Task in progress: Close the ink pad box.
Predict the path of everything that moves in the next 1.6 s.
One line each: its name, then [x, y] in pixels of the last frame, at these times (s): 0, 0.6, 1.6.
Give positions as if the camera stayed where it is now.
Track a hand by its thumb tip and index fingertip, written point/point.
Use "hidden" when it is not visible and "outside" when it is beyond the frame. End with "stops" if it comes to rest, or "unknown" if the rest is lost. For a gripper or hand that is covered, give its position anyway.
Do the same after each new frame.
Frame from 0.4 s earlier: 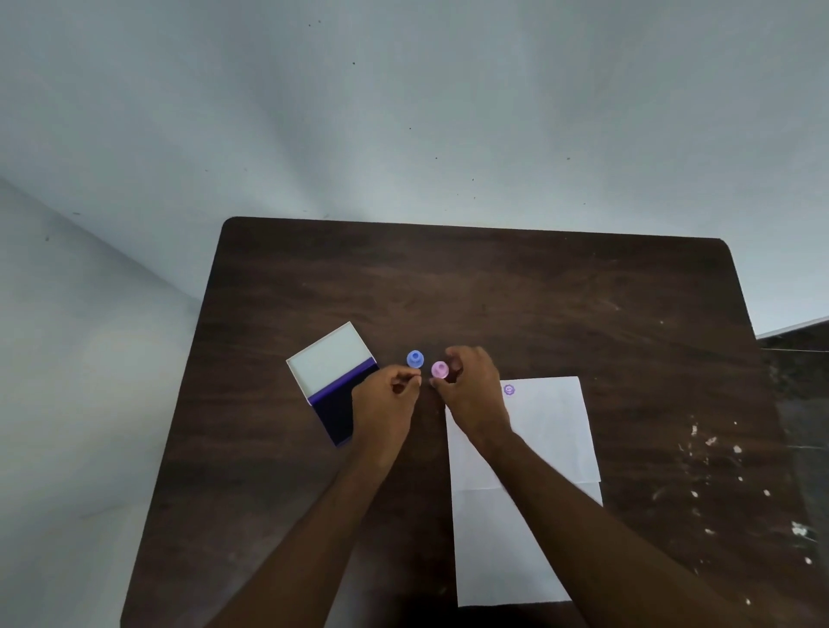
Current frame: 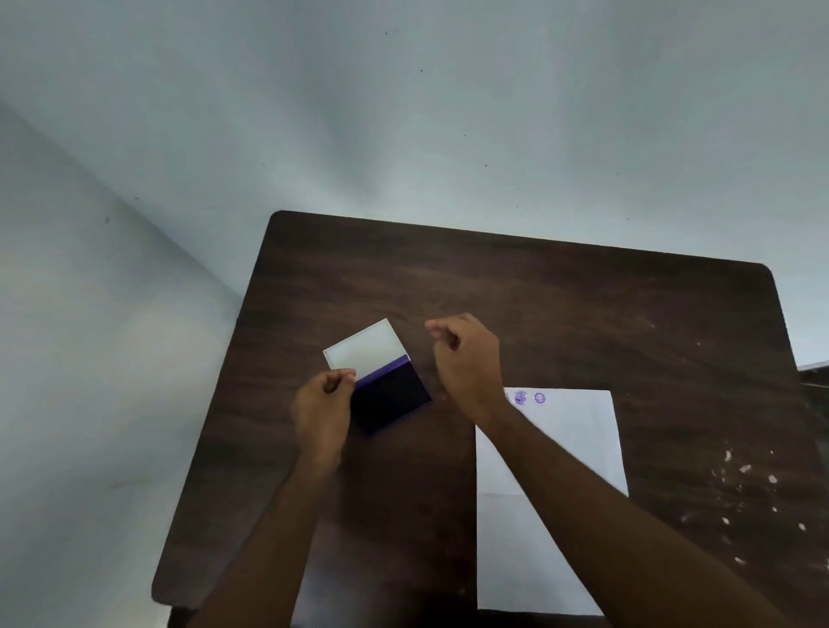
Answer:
purple and white ink pad box: [378, 375] [372, 378] [383, 399]
left hand: [350, 373]/[351, 372] [325, 382]/[319, 372] [299, 388]/[337, 398]
right hand: [444, 337]/[431, 325] [397, 350]/[393, 331] [428, 360]/[428, 375]

